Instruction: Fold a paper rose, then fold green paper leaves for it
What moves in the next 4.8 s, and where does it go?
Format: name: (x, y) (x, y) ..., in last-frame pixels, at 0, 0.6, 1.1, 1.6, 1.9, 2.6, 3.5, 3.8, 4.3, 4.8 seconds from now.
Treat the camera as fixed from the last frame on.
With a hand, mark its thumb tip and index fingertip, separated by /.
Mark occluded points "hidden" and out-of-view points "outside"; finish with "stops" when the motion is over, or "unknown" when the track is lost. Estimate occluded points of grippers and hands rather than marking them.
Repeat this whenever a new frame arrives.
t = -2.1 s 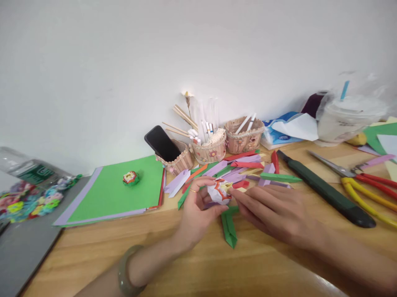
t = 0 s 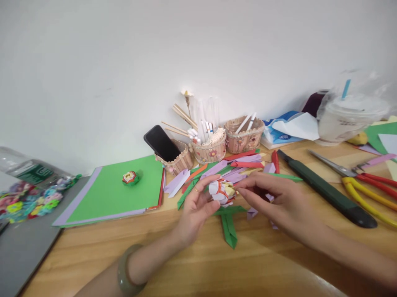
left hand: (220, 202)/(218, 177) (222, 203)/(218, 180) (225, 206)/(221, 182) (229, 210)/(223, 185) (228, 209)/(221, 185) (226, 207)/(221, 182) (214, 189)/(220, 175) stops
right hand: (240, 188)/(237, 195) (237, 194)/(234, 195) (237, 192)/(234, 199) (239, 192)/(235, 197) (235, 191)/(231, 198) (233, 193)/(232, 199) (245, 188)/(236, 192) (243, 191)/(237, 195) (239, 194)/(233, 197) (241, 189)/(235, 193)

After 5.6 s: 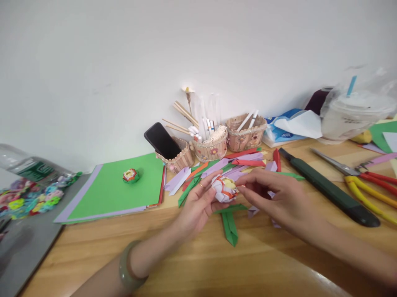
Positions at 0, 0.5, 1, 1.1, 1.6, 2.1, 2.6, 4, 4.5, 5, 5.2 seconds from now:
left hand: (216, 188)/(220, 172) (214, 186)/(217, 171) (215, 187)/(217, 171) (216, 187)/(217, 170) (219, 191)/(222, 172) (218, 188)/(222, 173) (220, 191)/(223, 175) (222, 192)/(222, 177) (223, 192)/(221, 177) (220, 190)/(217, 175) (217, 186)/(214, 173)
right hand: (241, 186)/(236, 189) (243, 189)/(233, 185) (235, 191)/(231, 196) (234, 194)/(230, 198) (237, 193)/(240, 206) (241, 194)/(234, 199) (242, 190)/(237, 196) (239, 191)/(235, 198) (243, 189)/(238, 192) (241, 187)/(232, 186) (239, 197)/(225, 182)

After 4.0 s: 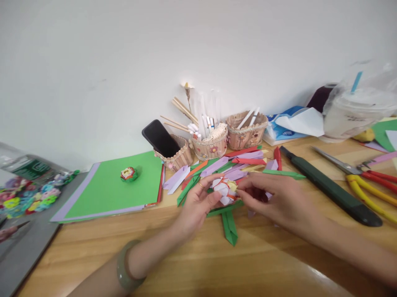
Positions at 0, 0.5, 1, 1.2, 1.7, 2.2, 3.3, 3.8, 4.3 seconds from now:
white, orange and yellow paper rose: (225, 191) (225, 190) (222, 187) (218, 183) (219, 183) (222, 187) (223, 197) (222, 198) (222, 193)
left hand: (222, 191)/(222, 176) (223, 191)/(220, 176) (220, 189)/(217, 174) (217, 185)/(213, 172) (212, 182)/(213, 167) (217, 187)/(217, 170) (212, 182)/(226, 176) (213, 181)/(227, 176) (215, 187)/(228, 183)
right hand: (240, 191)/(236, 197) (243, 188)/(239, 191) (242, 186)/(232, 185) (240, 196)/(225, 181) (242, 183)/(235, 187) (239, 185)/(235, 193) (238, 194)/(229, 192) (239, 198)/(233, 201) (240, 188)/(234, 193)

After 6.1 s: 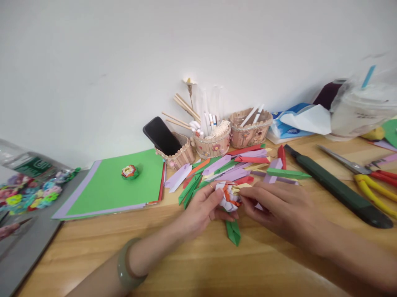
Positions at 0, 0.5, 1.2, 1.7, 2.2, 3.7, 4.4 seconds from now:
white, orange and yellow paper rose: (228, 196) (228, 198) (228, 198) (227, 196) (228, 198) (224, 188) (227, 193)
left hand: (223, 188)/(233, 192) (223, 190)/(233, 188) (223, 189)/(235, 188) (225, 192)/(233, 182) (228, 196)/(232, 182) (218, 184)/(227, 180) (222, 186)/(234, 182)
right hand: (245, 195)/(240, 200) (239, 198)/(245, 217) (240, 196)/(249, 214) (243, 199)/(241, 208) (240, 202)/(243, 210) (250, 191)/(240, 187) (248, 196)/(238, 196)

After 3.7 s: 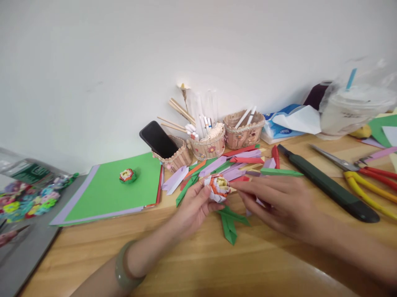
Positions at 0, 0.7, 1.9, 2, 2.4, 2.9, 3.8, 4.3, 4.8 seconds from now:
white, orange and yellow paper rose: (218, 188) (221, 193) (224, 208) (223, 209) (222, 205) (221, 204) (225, 199) (225, 197) (223, 194)
left hand: (212, 185)/(222, 180) (216, 186)/(229, 182) (215, 186)/(237, 204) (216, 187)/(235, 204) (213, 183)/(235, 201) (205, 183)/(231, 184) (227, 207)/(230, 180) (229, 208)/(227, 179) (230, 212)/(225, 179)
right hand: (242, 190)/(233, 187) (240, 196)/(231, 195) (241, 206)/(239, 211) (239, 208)/(237, 211) (242, 208)/(239, 212) (237, 205)/(235, 212) (237, 194)/(234, 203) (239, 196)/(234, 201) (237, 194)/(235, 200)

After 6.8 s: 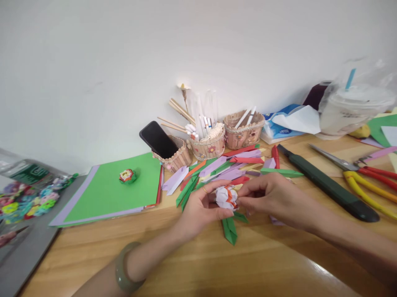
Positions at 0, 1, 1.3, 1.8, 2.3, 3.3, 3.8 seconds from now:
white, orange and yellow paper rose: (226, 198) (225, 196) (226, 196) (226, 196) (224, 193) (224, 192) (221, 191)
left hand: (235, 216)/(230, 183) (233, 215)/(228, 181) (234, 217)/(229, 182) (235, 217)/(229, 182) (235, 214)/(227, 181) (230, 209)/(224, 175) (225, 203)/(222, 172)
right hand: (237, 200)/(241, 213) (233, 198)/(238, 209) (233, 200)/(239, 209) (230, 200)/(239, 206) (230, 198)/(239, 208) (237, 180)/(237, 189) (241, 201)/(231, 194)

